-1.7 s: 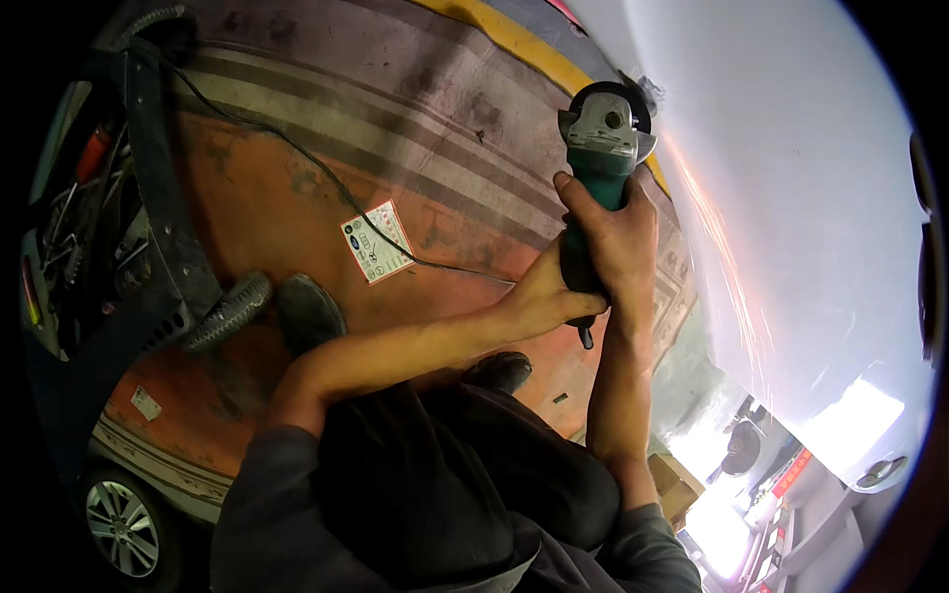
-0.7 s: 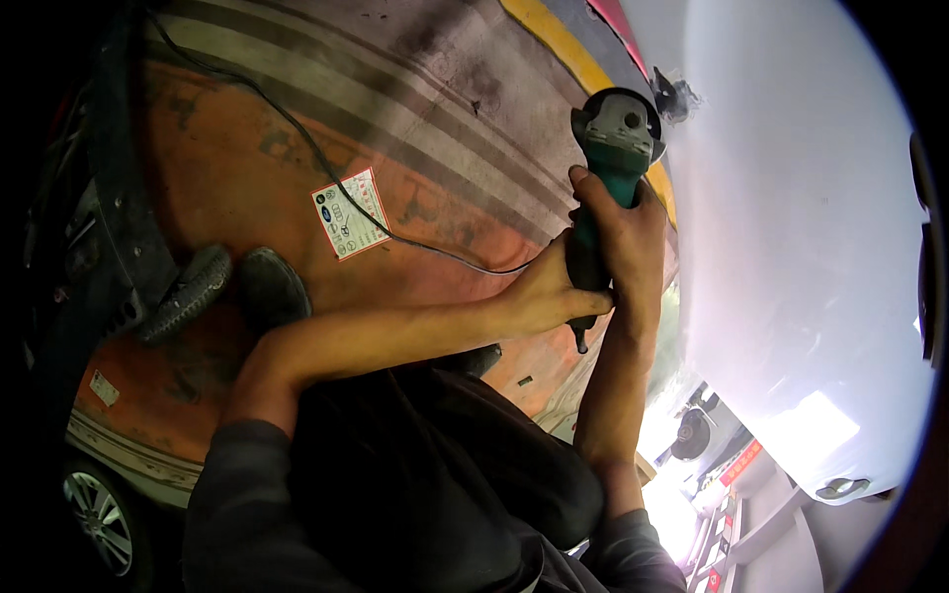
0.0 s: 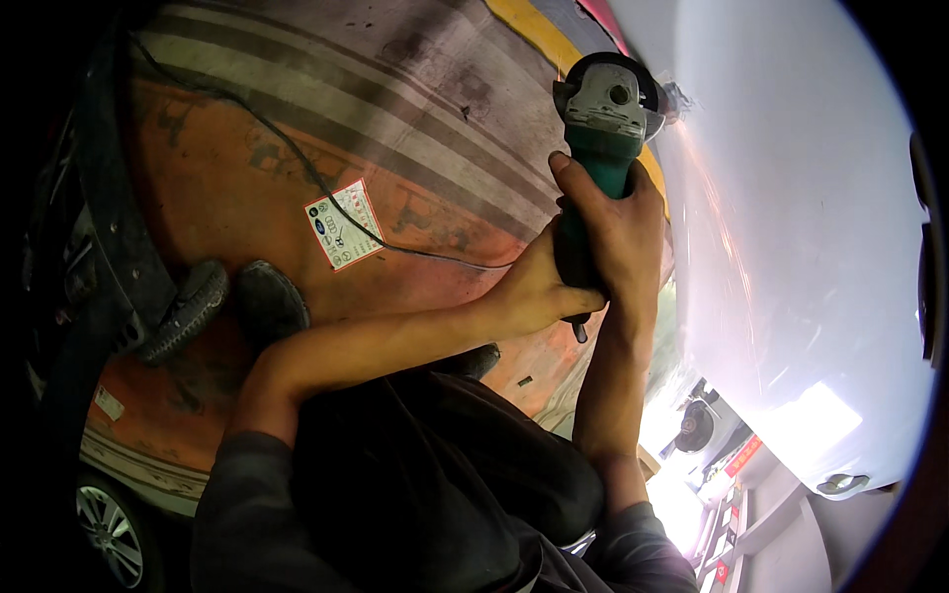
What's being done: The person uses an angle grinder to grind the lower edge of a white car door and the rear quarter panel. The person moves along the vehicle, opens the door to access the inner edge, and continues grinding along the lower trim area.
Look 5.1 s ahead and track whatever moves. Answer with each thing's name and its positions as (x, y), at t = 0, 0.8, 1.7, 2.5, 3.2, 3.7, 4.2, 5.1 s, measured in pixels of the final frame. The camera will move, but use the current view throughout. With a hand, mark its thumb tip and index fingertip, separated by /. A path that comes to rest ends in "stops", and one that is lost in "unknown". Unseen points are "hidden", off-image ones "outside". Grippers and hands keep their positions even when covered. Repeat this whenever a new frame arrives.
green corded angle grinder: (601, 166) (598, 184) (591, 183) (602, 204) (601, 202) (604, 207) (606, 210) (607, 214)
left hand: (608, 300)/(599, 220) (601, 309)/(597, 235) (599, 298)/(595, 234) (602, 327)/(600, 258) (599, 326)/(599, 253) (598, 329)/(600, 258) stops
right hand: (563, 165)/(586, 174) (567, 178)/(589, 185) (562, 173)/(583, 183) (575, 201)/(595, 206) (574, 197)/(598, 201) (577, 202)/(602, 204) (579, 205)/(603, 205) (582, 212)/(598, 206)

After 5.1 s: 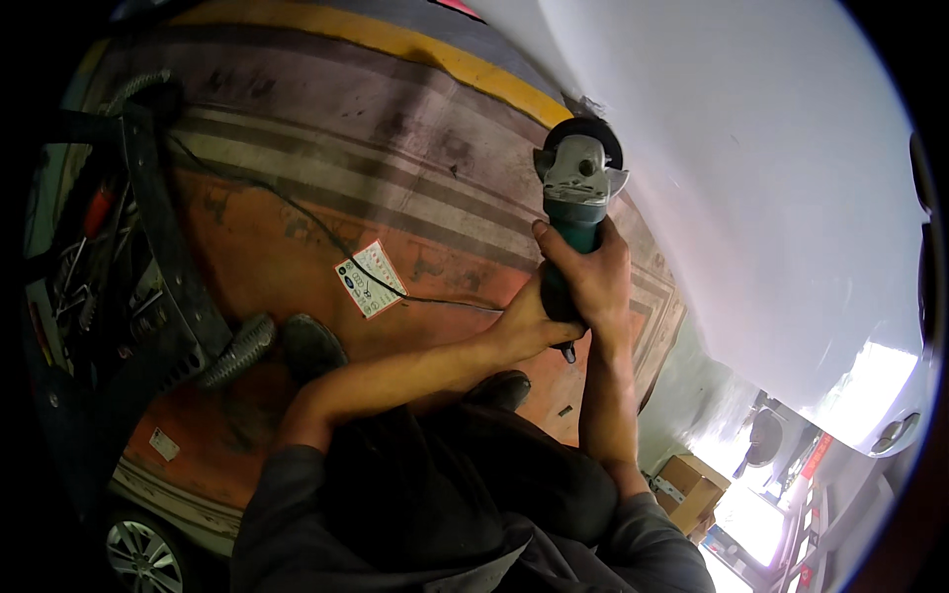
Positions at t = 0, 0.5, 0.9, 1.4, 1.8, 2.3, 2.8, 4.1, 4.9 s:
green corded angle grinder: (574, 227) (569, 223) (569, 218) (571, 221) (574, 219) (579, 208) (568, 207) (557, 198) (547, 196)
left hand: (583, 333)/(582, 273) (589, 325)/(578, 266) (588, 320)/(577, 265) (586, 315)/(570, 251) (590, 314)/(569, 254) (582, 310)/(557, 250) (575, 307)/(550, 246) (577, 296)/(557, 235) (567, 290)/(552, 238)
right hand: (543, 229)/(567, 222) (543, 229)/(562, 218) (543, 223)/(559, 216) (546, 222)/(556, 219) (551, 221)/(560, 218) (559, 221)/(557, 216) (547, 213)/(547, 213) (530, 198)/(540, 196) (520, 196)/(532, 192)

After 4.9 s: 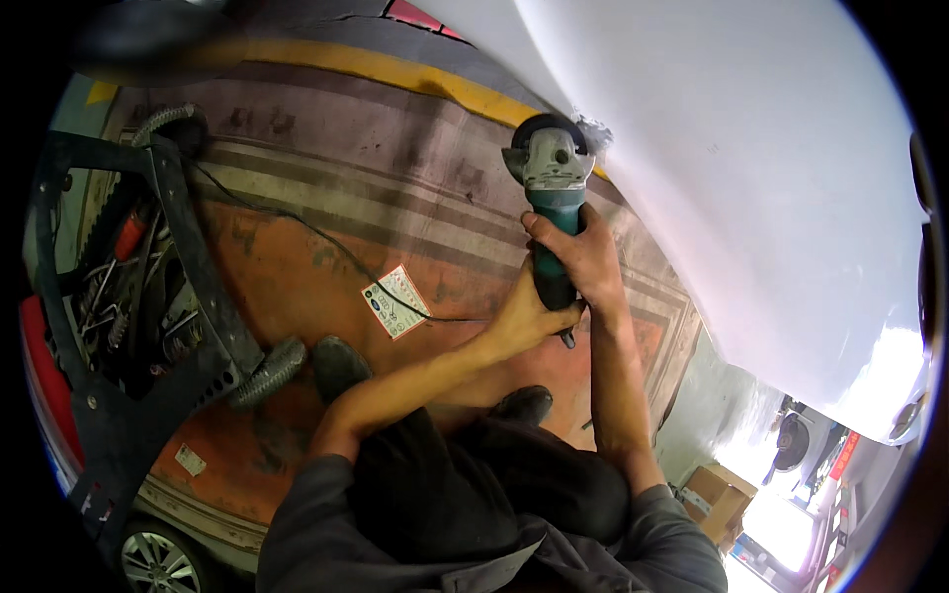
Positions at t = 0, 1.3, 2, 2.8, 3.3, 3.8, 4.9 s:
green corded angle grinder: (555, 215) (563, 227) (552, 253) (562, 236) (567, 238) (561, 236) (435, 218)
white car front door: (761, 190) (761, 190) (761, 190) (761, 190) (761, 190) (761, 190) (756, 149)
left hand: (579, 303)/(562, 254) (585, 317)/(569, 270) (567, 334)/(554, 294) (573, 319)/(560, 274) (578, 321)/(566, 281) (574, 318)/(560, 278) (478, 300)/(472, 279)
right hand: (528, 218)/(541, 212) (539, 230)/(549, 229) (534, 254)/(543, 249) (540, 235)/(552, 231) (548, 233)/(553, 233) (542, 231)/(549, 232) (757, 268)/(736, 266)

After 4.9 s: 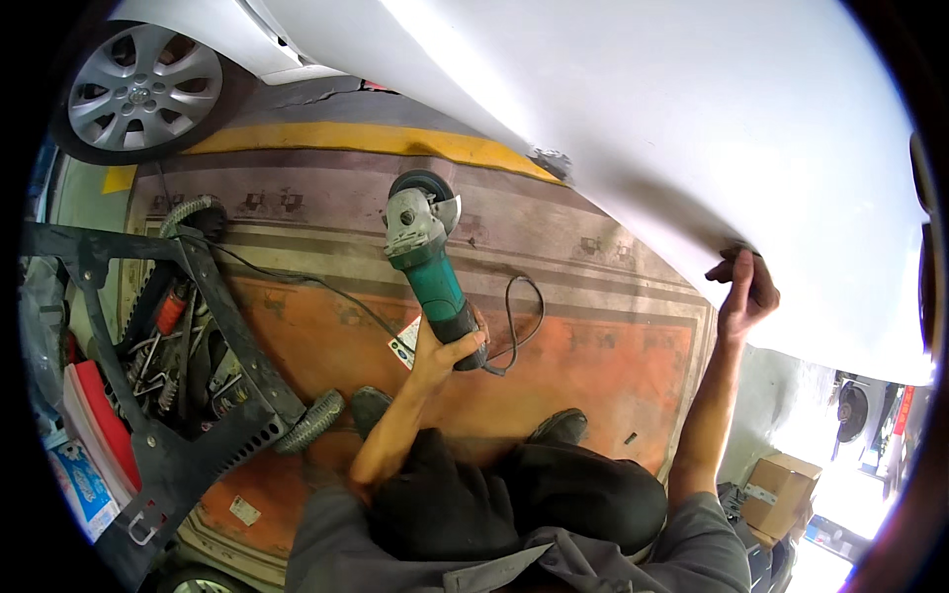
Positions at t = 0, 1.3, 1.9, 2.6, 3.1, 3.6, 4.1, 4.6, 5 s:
green corded angle grinder: (433, 270) (491, 249) (553, 311) (572, 344) (625, 387) (615, 374) (760, 420) (758, 315) (767, 288)
white car front door: (697, 133) (558, 59) (558, 59) (732, 2) (736, 81) (778, 101) (821, 127) (784, 253) (701, 527)
left hand: (482, 336)/(476, 319) (495, 320)/(473, 288) (654, 173)/(634, 140) unknown
right hand: (745, 249)/(726, 253) (503, 261)/(486, 247) (557, 290)/(545, 290) (573, 338)/(564, 330) (632, 375)/(623, 372) (630, 362)/(619, 360) (769, 411)/(767, 408) (759, 309)/(761, 293) (762, 300)/(764, 285)

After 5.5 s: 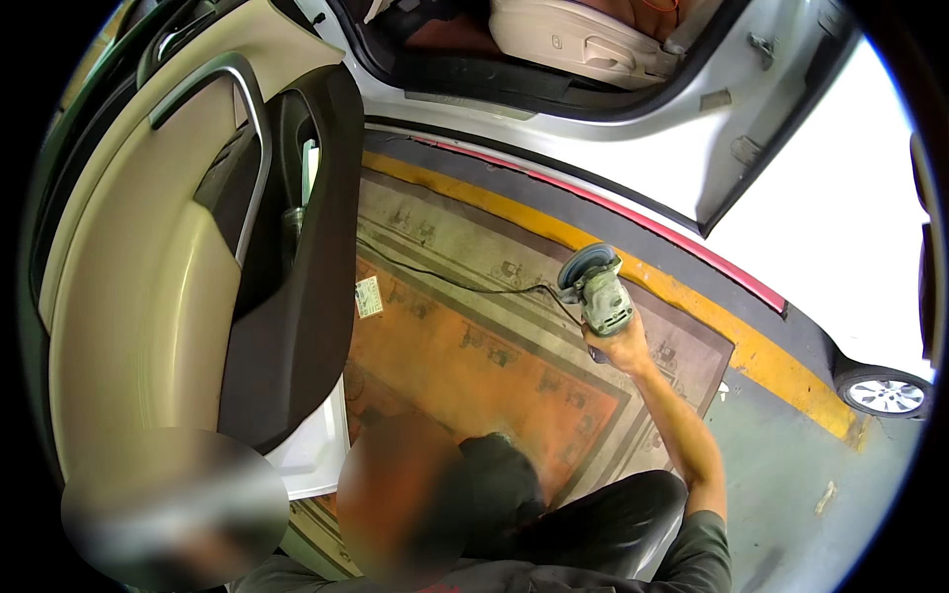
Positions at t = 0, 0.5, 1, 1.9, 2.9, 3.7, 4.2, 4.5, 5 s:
green corded angle grinder: (601, 304) (503, 247) (482, 229) (458, 217) (458, 189) stops
white car front door: (215, 259) (323, 230) stops
left hand: (137, 382)/(144, 365) (297, 359)/(303, 352) (414, 419)/(415, 419) (491, 254)/(473, 251) (492, 217)/(482, 210) (491, 215)/(485, 209) (494, 218)/(486, 210) stops
right hand: (580, 330)/(592, 291) (492, 273)/(500, 234) (468, 236)/(472, 231) (437, 220)/(442, 223) (437, 194)/(445, 190) stops

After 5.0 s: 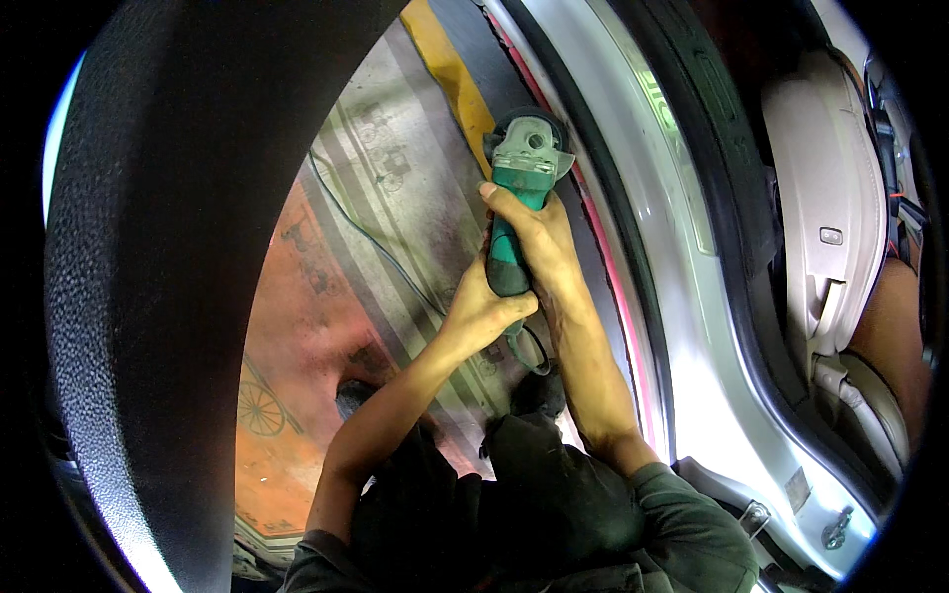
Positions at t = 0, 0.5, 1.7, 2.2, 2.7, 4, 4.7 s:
left hand: (531, 297)/(522, 250) (538, 293)/(534, 258) (541, 307)/(539, 269) (537, 303)/(536, 265) stops
right hand: (489, 189)/(498, 189) (490, 196)/(517, 184) (496, 208)/(523, 197) stops

